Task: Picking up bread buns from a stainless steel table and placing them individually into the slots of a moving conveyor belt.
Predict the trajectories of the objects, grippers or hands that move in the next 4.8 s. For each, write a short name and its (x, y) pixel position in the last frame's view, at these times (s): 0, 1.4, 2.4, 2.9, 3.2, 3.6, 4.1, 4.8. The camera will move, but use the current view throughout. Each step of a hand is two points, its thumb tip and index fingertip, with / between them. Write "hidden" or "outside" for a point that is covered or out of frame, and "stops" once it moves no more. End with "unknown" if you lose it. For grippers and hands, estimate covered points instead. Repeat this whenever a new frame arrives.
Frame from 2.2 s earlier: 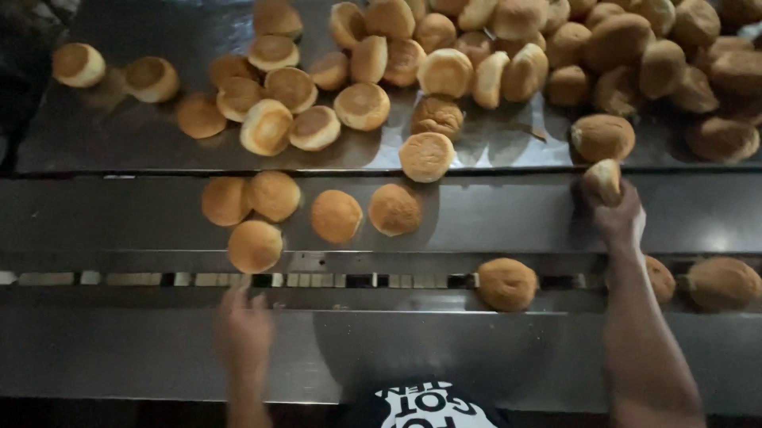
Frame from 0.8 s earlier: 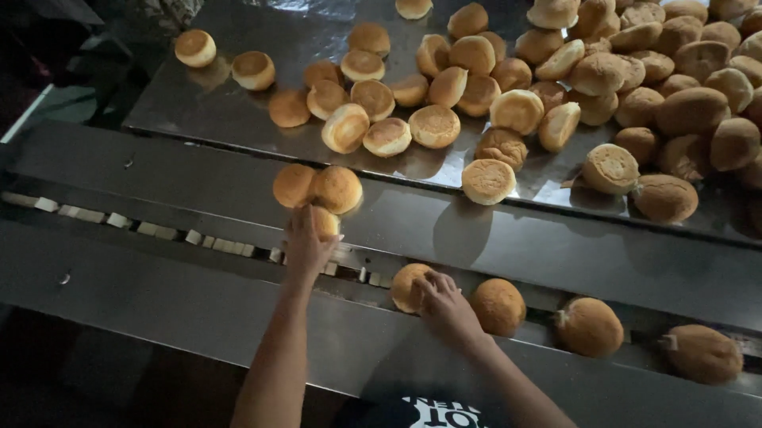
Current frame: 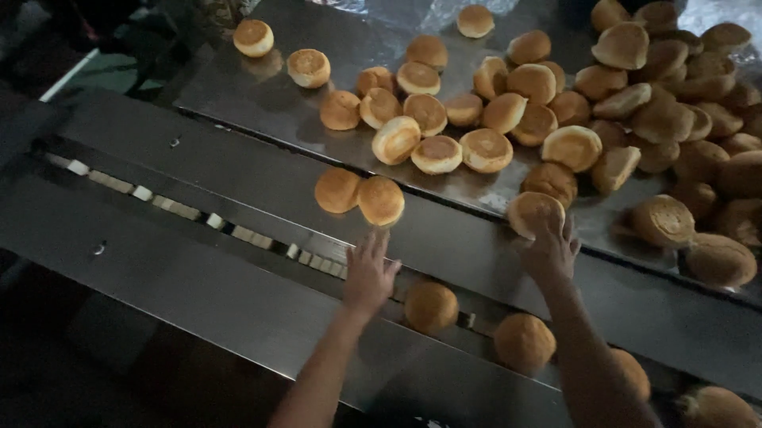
round golden bun: (338, 190) (385, 276) (457, 316) (536, 323) stops
round golden bun: (381, 201) (437, 275) (532, 277) (472, 282) (572, 229) stops
round golden bun: (536, 215) (446, 314) (644, 362) stops
round golden bun: (396, 139) (396, 139) (396, 139) (396, 139) (411, 128) (439, 155) (429, 250) (742, 384)
round golden bun: (437, 155) (437, 155) (437, 155) (437, 155) (437, 155) (455, 191) (369, 181) (369, 181)
round golden bun: (486, 150) (486, 150) (486, 150) (486, 150) (486, 150) (511, 155) (488, 287) outside
left hand: (399, 262)/(385, 231) (382, 299)/(388, 269) (431, 312)/(429, 290) (427, 210)/(409, 167) (428, 174)/(418, 128) (440, 204)/(439, 192) (371, 266)/(357, 254) (391, 261)/(386, 240)
right hand: (517, 242)/(538, 205) (451, 343)/(441, 318) (488, 292)/(511, 262) (408, 317)/(411, 282) (509, 233)/(521, 201) (494, 185)/(493, 160) (478, 305)/(464, 288) (644, 281)/(657, 264)

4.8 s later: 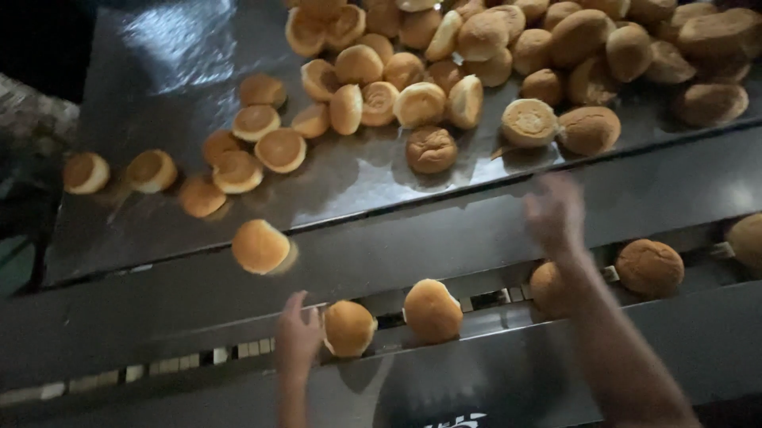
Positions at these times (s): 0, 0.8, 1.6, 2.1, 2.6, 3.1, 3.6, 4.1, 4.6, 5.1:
round golden bun: (262, 247) (252, 303) (323, 329) outside stops
round golden bun: (529, 122) hidden (396, 308) (576, 268) (576, 268) (576, 268) (576, 268) (576, 268) hidden hidden
round golden bun: (589, 130) (593, 128) (382, 319) (417, 328) (321, 330) (363, 326) (653, 257) stops
thin crust strip: (502, 152) (502, 152) (502, 152) (502, 152) (502, 152) (502, 152) (550, 178) hidden hidden hidden
round golden bun: hidden hidden hidden hidden (419, 57) (419, 57) (419, 57) (421, 49) (417, 79) (354, 180)
left hand: (314, 312)/(302, 293) (268, 311)/(254, 303) (320, 346)/(309, 326) (409, 355)/(382, 315) (320, 343)/(293, 326) (354, 323)/(335, 302) (417, 169)/(405, 143) (447, 62)/(418, 37) (433, 93)/(419, 72) (366, 203)/(360, 174)
right hand: (531, 197)/(533, 176) (577, 151)/(588, 149) (403, 341)/(396, 338) (440, 353)/(428, 355) (460, 314)/(452, 301) (526, 173)/(529, 163) (571, 195)/(574, 197) (749, 205)/(761, 197) (652, 31)/(658, 41) (460, 125)/(467, 125)

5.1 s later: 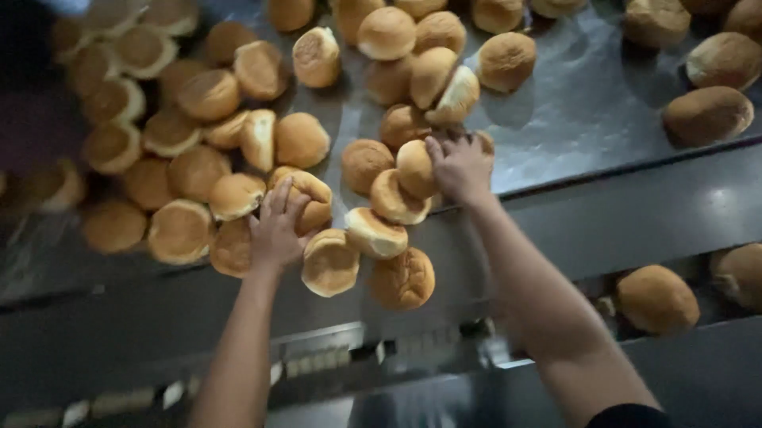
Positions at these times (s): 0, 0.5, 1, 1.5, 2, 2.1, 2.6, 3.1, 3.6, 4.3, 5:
cracked brown bun: (401, 278) (395, 311) (434, 419) outside outside outside outside outside hidden hidden hidden
round golden bun: (376, 232) (376, 232) (376, 232) (593, 337) outside outside outside hidden hidden hidden hidden
round golden bun: (330, 262) (271, 361) outside outside outside outside outside outside outside outside hidden
round golden bun: (300, 200) (229, 266) stops
round golden bun: (399, 197) (290, 266) (290, 266) (290, 266) (290, 266) (295, 272) (302, 311) outside outside stops
round golden bun: hidden (477, 203) (477, 203) (477, 203) (477, 203) (511, 242) (405, 391) outside outside stops
round golden bun: hidden (402, 199) (402, 199) (402, 199) (402, 199) (402, 199) (402, 199) (402, 199) (384, 208) (451, 346) (362, 421)
round golden bun: (419, 168) (320, 226) (320, 226) (320, 226) (320, 226) (320, 226) (320, 226) (320, 226) (320, 226) (281, 282) (615, 367)
left hand: (314, 230)/(306, 196) (297, 352)/(264, 323) (369, 414)/(348, 388) (379, 395)/(382, 379) (349, 339)/(328, 309) (329, 320)/(300, 284) (309, 322)/(289, 299) (312, 390)/(303, 356) (326, 339)/(316, 311) (295, 291)/(289, 287) (243, 343)/(209, 324)
right hand: (426, 140)/(435, 137) (416, 339)/(403, 296) (391, 373)/(381, 343) (614, 334)/(591, 310) (595, 261)/(610, 232) (521, 248)/(526, 205) (423, 316)/(429, 303) (430, 358)/(434, 338) (405, 228)/(406, 187) (491, 314)/(488, 311) (429, 340)/(439, 324)

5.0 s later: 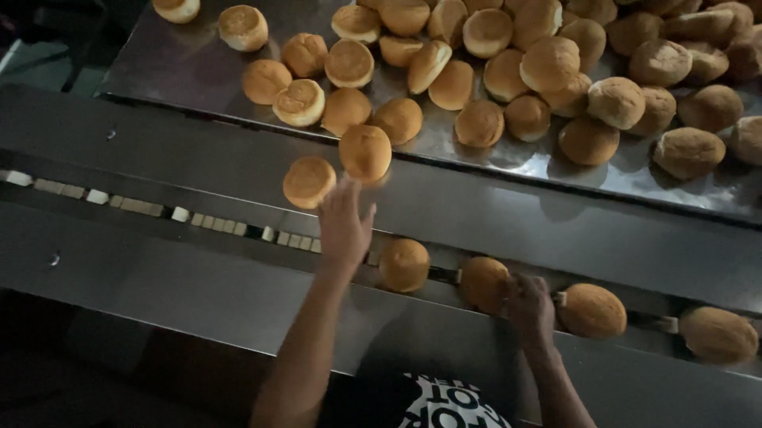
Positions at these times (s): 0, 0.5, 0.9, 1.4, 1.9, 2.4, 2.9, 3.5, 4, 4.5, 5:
round golden bun: (364, 152) (414, 208) (409, 247) (429, 265) (578, 340) (578, 340) (578, 340) (578, 340) (578, 340) (578, 340) hidden
round golden bun: (485, 284) (546, 304) (546, 304) (546, 304) (546, 304) (546, 304) hidden hidden hidden hidden hidden
round golden bun: (310, 182) (310, 182) (338, 172) (361, 249) (481, 320) (481, 320) (481, 320) (481, 320) (481, 320) (481, 320) hidden
round golden bun: (479, 122) (479, 122) (479, 122) (479, 122) (479, 122) (479, 122) (367, 179) (342, 248) (306, 248) (311, 257) (232, 179)
round golden bun: (588, 139) (588, 139) (588, 139) (588, 139) (588, 139) (517, 153) (413, 193) (409, 254) (394, 264) (416, 269) (416, 269)
round golden bun: (688, 152) (688, 152) (688, 152) (688, 152) (688, 152) (617, 112) (455, 187) (423, 272) (491, 245) stops
round golden bun: hidden hidden hidden hidden hidden hidden (402, 127) (402, 127) (402, 127) (402, 127) (404, 111)
left hand: (376, 210)/(357, 183) (418, 236)/(421, 200) (362, 210)/(353, 167) (337, 259)/(334, 236) (371, 228)/(368, 213) (390, 225)/(383, 201) (378, 207)/(364, 177) (344, 276)/(336, 252) (321, 268)/(313, 245) (340, 249)/(328, 233) (310, 131)/(285, 96)
right hand: (505, 282)/(513, 276) (471, 286)/(482, 248) (407, 288)/(414, 236) (420, 290)/(434, 259) (648, 183)/(668, 183) (562, 131)/(571, 127) (427, 225)/(428, 194) (425, 283)/(430, 258) (409, 285)/(411, 268) (441, 256)/(442, 232) (370, 145)/(366, 111)

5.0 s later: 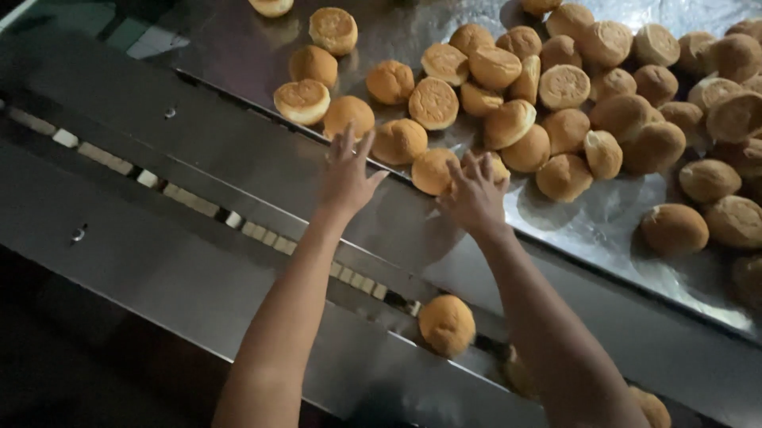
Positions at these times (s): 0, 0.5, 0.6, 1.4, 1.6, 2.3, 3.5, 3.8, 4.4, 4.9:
round golden bun: (348, 119) (353, 139) (351, 157) (326, 250) (310, 263) (391, 319) (453, 334) stops
round golden bun: (399, 141) (405, 161) (402, 182) (385, 258) (369, 272) (439, 344) (498, 361) (537, 367) outside outside
round golden bun: (435, 170) (437, 220) (433, 241) (490, 352) (537, 397) outside outside outside outside hidden
round golden bun: (486, 174) (492, 254) (493, 271) (500, 307) (545, 335) (534, 371) (642, 424) stops
round golden bun: (433, 103) (433, 103) (433, 103) (433, 103) (433, 103) (433, 103) (433, 103) (404, 164) (458, 306) (390, 324)
round golden bun: hidden hidden hidden hidden hidden hidden (437, 133) (444, 134) (499, 282) (478, 358)
left hand: (388, 172)/(372, 132) (393, 176)/(388, 149) (387, 197)/(383, 171) (366, 274)/(355, 246) (349, 285)/(336, 258) (392, 338)/(389, 305) (424, 239)/(407, 201) (453, 177)/(440, 142) (452, 322)/(472, 291) (345, 297)/(350, 276)
right hand: (441, 199)/(445, 162) (447, 246)/(445, 230) (445, 266)/(444, 247) (492, 327)/(502, 310) (534, 355)/(538, 343) (529, 386)/(537, 375) (471, 367)/(487, 331) (507, 381)/(521, 352) (464, 335)/(474, 281) (470, 324)/(471, 321)

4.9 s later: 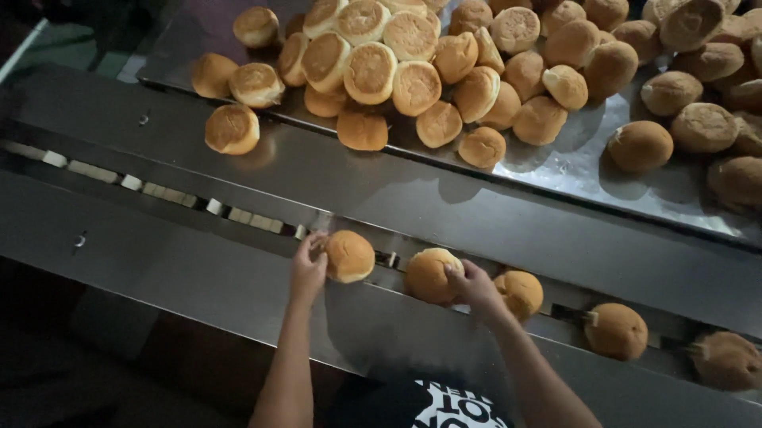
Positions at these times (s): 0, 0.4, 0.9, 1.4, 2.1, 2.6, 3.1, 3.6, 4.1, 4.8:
round golden bun: (349, 256) outside outside outside outside outside outside outside outside hidden
round golden bun: (433, 275) (540, 232) (540, 232) (540, 232) (540, 232) (540, 232) (540, 232) (540, 232) hidden hidden
round golden bun: (362, 128) (362, 128) (378, 116) (410, 132) (308, 206) (308, 206) (308, 206) (407, 237) (395, 237) (406, 260)
small golden bun: (438, 124) (438, 124) (442, 113) (458, 145) (365, 237) (446, 282) (495, 278) (618, 307) stops
small golden bun: (481, 147) (481, 147) (481, 147) (487, 174) (439, 250) (439, 250) (523, 273) (624, 297) (453, 277) (490, 293)
round golden bun: (539, 120) (539, 120) (539, 120) (512, 141) (459, 194) (459, 194) (459, 194) (459, 194) (459, 194) (453, 189)
round golden bun: (566, 87) (566, 87) (566, 87) (532, 110) (527, 215) (526, 291) (587, 312) stops
left hand: (325, 254)/(327, 236) (367, 206)/(361, 187) (434, 130)/(418, 99) (443, 172)/(440, 146) (349, 258)/(348, 243) (424, 297)/(429, 293) (453, 300)/(454, 293) (433, 280)/(437, 260) (393, 262)/(386, 221) (396, 209)/(379, 173)
right hand: (447, 264)/(450, 263) (479, 271)/(488, 256) (526, 136)/(554, 106) (508, 141)/(532, 115) (516, 243)/(538, 226) (522, 325)/(524, 310) (513, 292)/(531, 254) (618, 307)/(657, 299) (449, 281)/(470, 262) (446, 220)/(456, 182)

